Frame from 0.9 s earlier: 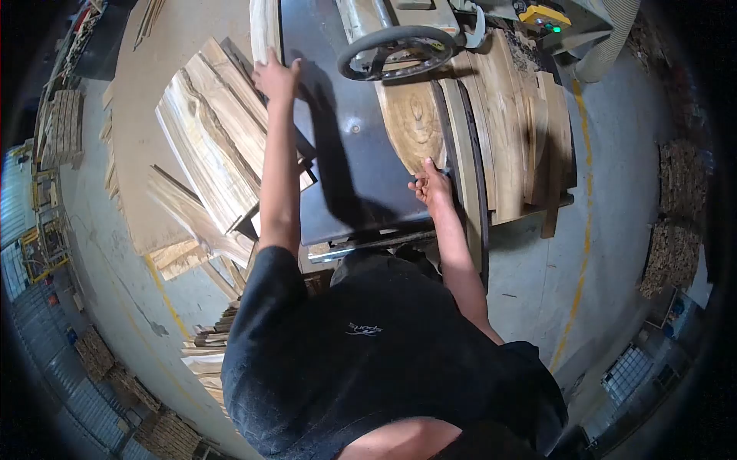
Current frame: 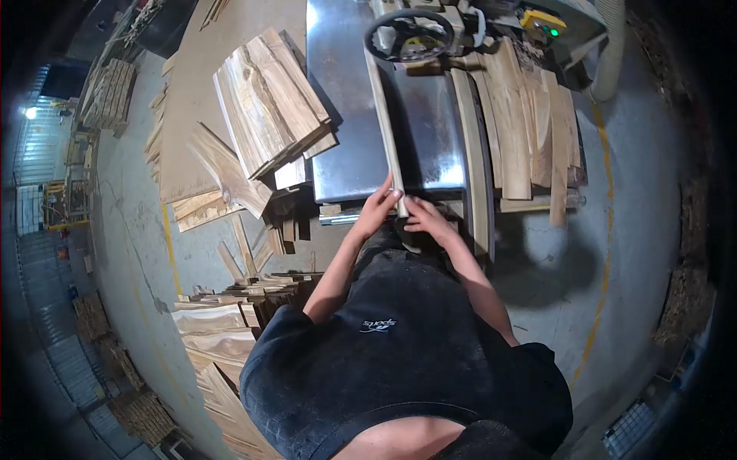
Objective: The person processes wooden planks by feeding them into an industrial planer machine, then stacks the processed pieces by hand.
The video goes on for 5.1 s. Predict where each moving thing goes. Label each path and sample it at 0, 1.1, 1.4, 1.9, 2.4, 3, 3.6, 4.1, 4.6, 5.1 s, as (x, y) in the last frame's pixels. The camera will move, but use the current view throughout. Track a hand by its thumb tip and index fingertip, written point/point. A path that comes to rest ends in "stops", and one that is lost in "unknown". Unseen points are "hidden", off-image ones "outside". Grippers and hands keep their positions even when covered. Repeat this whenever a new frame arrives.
pale narrow wooden plank: (383, 127) (432, 101) (429, 83) (428, 76) hidden hidden hidden hidden hidden hidden
narrow tapered wooden plank: hidden outside outside (377, 85) (443, 145) (439, 109) (433, 84) (439, 77) hidden hidden
reddish wooden plank: hidden hidden hidden hidden hidden (328, 28) (338, 18) (399, 146) (448, 143) (432, 128)
left hand: (394, 191)/(393, 176) (360, 43)/(354, 40) (362, 22)/(352, 21) (376, 139)/(378, 131) (448, 192)/(442, 170) (441, 146)/(442, 131) (350, 60)/(337, 53) (390, 182)/(402, 183) (446, 190)/(437, 165) (441, 178)/(433, 152)
right hand: (409, 200)/(403, 201) (440, 136)/(429, 156) (437, 112)/(427, 133) (424, 140)/(417, 160) (443, 215)/(431, 228) (444, 168)/(432, 185) (432, 111)/(420, 124) (423, 212)/(415, 219) (444, 225)/(420, 232) (444, 225)/(427, 229)

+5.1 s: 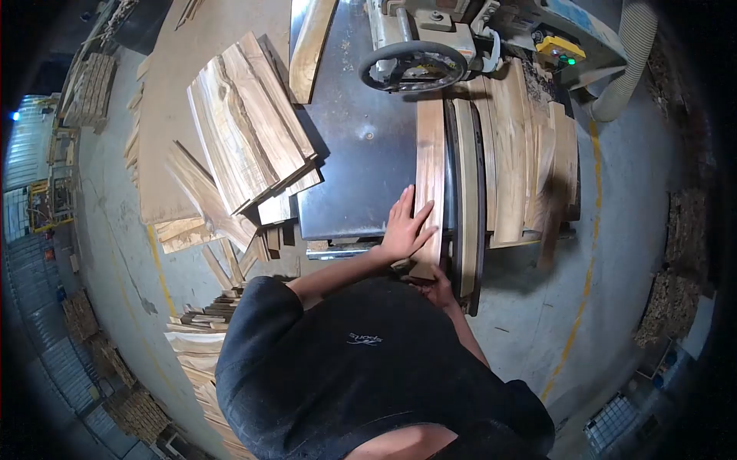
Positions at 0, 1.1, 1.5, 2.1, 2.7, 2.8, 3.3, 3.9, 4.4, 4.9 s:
reddish wooden plank: (430, 178) (429, 127) (432, 114) hidden hidden hidden hidden hidden hidden hidden
yellowish plank with pale edge: (310, 48) (325, 64) (395, 223) (430, 185) (428, 143) (427, 137) (431, 131) hidden hidden hidden
wavy-grained wooden plank: (233, 127) (233, 127) (233, 127) (233, 127) (235, 125) (236, 127) (340, 173) (427, 187) (437, 163) (437, 139)
left hand: (434, 228)/(427, 198) (355, 124)/(333, 106) (407, 239)/(389, 217) (447, 177)/(432, 153) (264, 137)/(228, 143) (282, 143)/(238, 145) (355, 240)/(332, 208) (431, 254)/(411, 222) (414, 183)/(409, 163) (294, 142)/(267, 132)
right hand: (432, 266)/(415, 266) (425, 156)/(417, 156) (412, 284)/(411, 281) (444, 240)/(430, 256) (444, 181)/(433, 195) (443, 171)/(432, 183) (409, 214)/(394, 218) (433, 274)/(420, 275) (437, 223)/(425, 234) (435, 170)/(426, 186)

